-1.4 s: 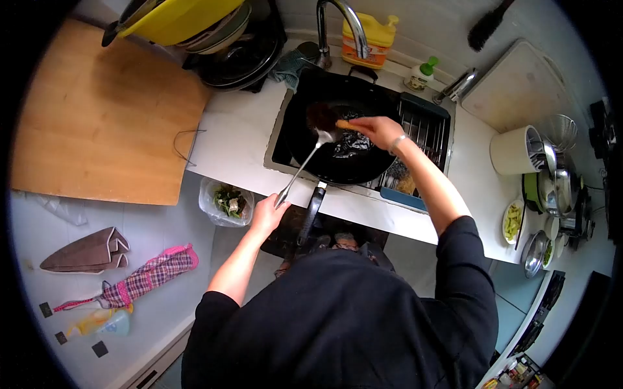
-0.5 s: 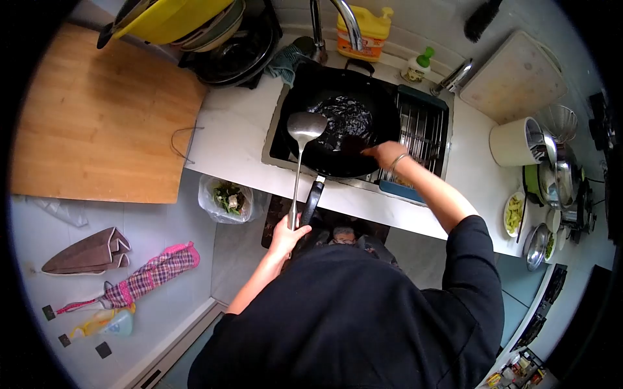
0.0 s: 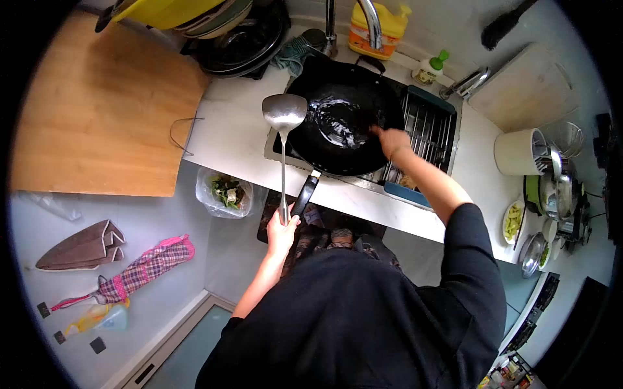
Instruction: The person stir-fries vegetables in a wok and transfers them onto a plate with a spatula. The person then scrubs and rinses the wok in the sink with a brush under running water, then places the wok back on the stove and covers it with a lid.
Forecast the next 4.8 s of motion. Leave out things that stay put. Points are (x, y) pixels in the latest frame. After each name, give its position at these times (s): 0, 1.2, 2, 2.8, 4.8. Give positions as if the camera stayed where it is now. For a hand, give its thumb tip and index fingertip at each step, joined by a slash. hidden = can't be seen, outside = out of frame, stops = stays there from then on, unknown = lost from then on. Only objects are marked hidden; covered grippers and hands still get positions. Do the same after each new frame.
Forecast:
wooden-handled pot brush: (372, 127) (320, 96) (373, 161) (339, 139) (331, 87)
right hand: (385, 138)/(370, 126) (330, 101)/(325, 99) (377, 148)/(381, 144) (364, 150)/(344, 141) (331, 86)/(341, 96)

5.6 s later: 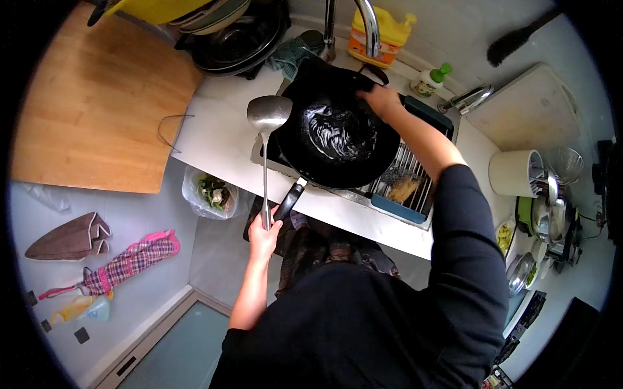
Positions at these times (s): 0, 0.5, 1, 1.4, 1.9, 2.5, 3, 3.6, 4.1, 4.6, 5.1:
black wok: (338, 128) (339, 128) (338, 128) (341, 129) (337, 134) (337, 134) (332, 136) (318, 134) (323, 147) (327, 164) (307, 164)
metal spatula: (265, 159) (266, 157) (269, 160) (271, 161) (304, 166) (409, 180) (416, 203) (362, 187) (343, 196) (342, 207) (331, 212)
wooden-handled pot brush: (357, 92) (329, 114) (336, 124) (318, 161) (423, 174) (424, 188) stops
left hand: (280, 223)/(274, 221) (279, 224)/(272, 224) (280, 224)/(276, 213) (279, 224)/(274, 221) (302, 218)/(303, 220) (300, 193)/(291, 184) (286, 217)/(291, 216) (283, 244)/(284, 230) (290, 260)/(287, 244) (301, 275)/(295, 259) (288, 277)/(282, 260)
right hand: (373, 100)/(366, 95) (351, 128)/(336, 118) (353, 138)/(341, 130) (332, 172)/(331, 166) (426, 190)/(427, 185) (385, 240)/(383, 245) (387, 260)/(385, 267) (371, 243)/(383, 226) (355, 244)/(362, 223) (354, 253)/(362, 232) (343, 260)/(350, 238)

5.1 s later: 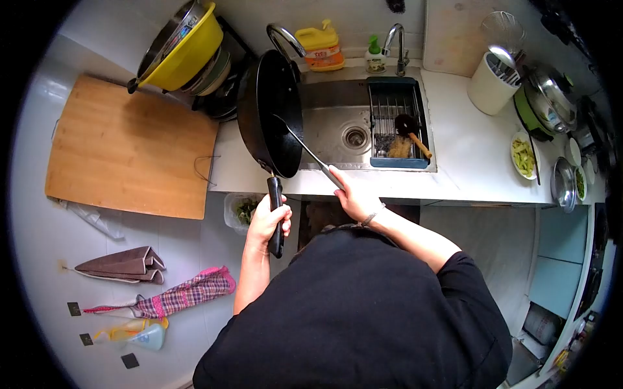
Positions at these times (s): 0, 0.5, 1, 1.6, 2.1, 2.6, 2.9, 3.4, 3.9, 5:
black wok: (272, 115) (266, 127) (273, 146) (482, 241) (563, 279) (581, 297) (589, 296) hidden hidden (595, 286)
metal spatula: (308, 150) (292, 162) (298, 176) (479, 264) (554, 310) (575, 328) hidden hidden hidden hidden
left hand: (289, 207)/(285, 199) (267, 215)/(265, 207) (254, 223)/(261, 218) (397, 327)/(414, 317) (538, 313)/(536, 316) (585, 292)/(582, 298) unknown
right hand: (338, 192)/(332, 168) (312, 210)/(313, 188) (314, 226)/(314, 205) (467, 327)/(479, 315) (532, 349)/(534, 347) (559, 347)/(558, 349) unknown

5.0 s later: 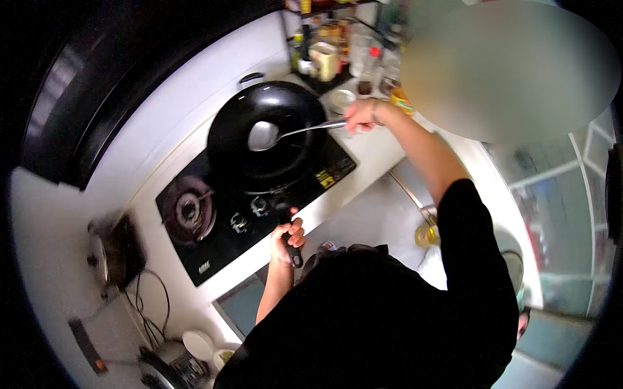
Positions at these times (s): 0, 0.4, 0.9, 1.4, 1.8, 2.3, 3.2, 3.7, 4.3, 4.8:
black wok: (267, 136) (279, 135) (274, 169) stops
metal spatula: (297, 132) (347, 121) stops
large steel wok lid: (512, 269) (512, 269) (512, 269) (515, 283) (518, 229) (316, 132) (265, 139) stops
cabinet door: (417, 182) (417, 182) (417, 182) (417, 182) (417, 182) (417, 182) (417, 182) (431, 173) hidden hidden
left hand: (285, 225)/(292, 212) (283, 217)/(307, 209) (357, 247)/(357, 250) (416, 272)/(414, 270) (413, 266)/(409, 263) (323, 267)/(318, 265) (331, 252)/(329, 251) (394, 238)/(387, 237) (530, 220)/(524, 192) (512, 384)/(511, 384)
right hand: (349, 131)/(353, 130) (394, 132)/(396, 129) (501, 282)/(509, 278) (532, 290)/(537, 283) (551, 236)/(553, 223) (308, 95)/(294, 78) (377, 99)/(384, 77) (461, 204)/(467, 196) (410, 221)/(413, 212) (378, 264)/(385, 255)

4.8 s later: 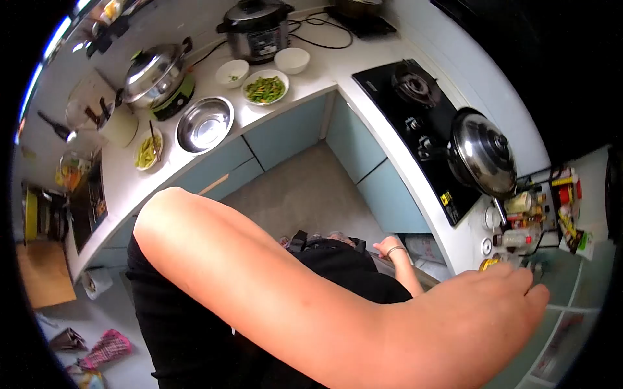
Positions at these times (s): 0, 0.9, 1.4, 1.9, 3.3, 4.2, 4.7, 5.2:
left hand: (497, 339)/(521, 311) (207, 274)/(202, 274) (233, 212)/(229, 206) (249, 191)/(246, 182) (177, 213)/(176, 206) (251, 174)/(253, 172) (202, 148)/(206, 147) (199, 141)/(202, 139)
right hand: (374, 245)/(380, 253) (335, 224)/(346, 230) (324, 166)/(320, 168) (358, 213)/(363, 218) (260, 203)/(260, 207) (328, 171)/(326, 173) (301, 159)/(301, 163) (282, 132)/(289, 131)

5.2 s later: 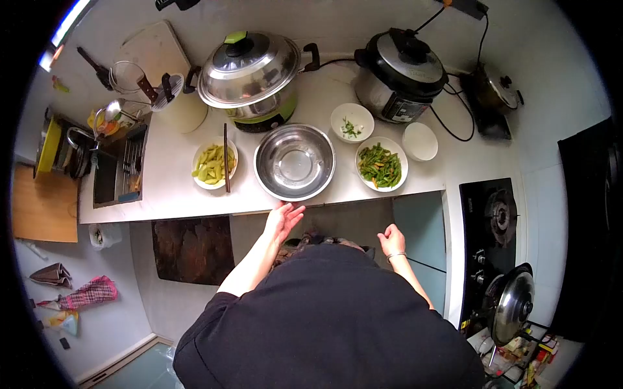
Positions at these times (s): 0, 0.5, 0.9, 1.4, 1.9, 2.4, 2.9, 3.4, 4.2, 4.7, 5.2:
empty white bowl: (420, 141) (420, 141) (420, 141) (419, 142) (441, 151) (449, 151) (447, 152) (447, 152) (447, 152) hidden hidden
left hand: (289, 204)/(292, 197) (308, 221)/(299, 229) (317, 221)/(323, 228) (355, 213)/(358, 220) (359, 201)/(359, 221) (357, 206)/(365, 213) (336, 229)/(340, 226) (241, 249)/(242, 249) (164, 269)/(166, 253) (136, 293)/(135, 288) (156, 302)/(156, 301)
right hand: (381, 232)/(389, 236) (390, 215)/(394, 229) (432, 163)/(426, 165) (427, 151)/(421, 154) (448, 160)/(441, 161) (460, 167)/(446, 178) (382, 202)/(383, 206) (250, 238)/(264, 238) (160, 306)/(139, 288) (157, 251)/(148, 248) (122, 244)/(123, 243)

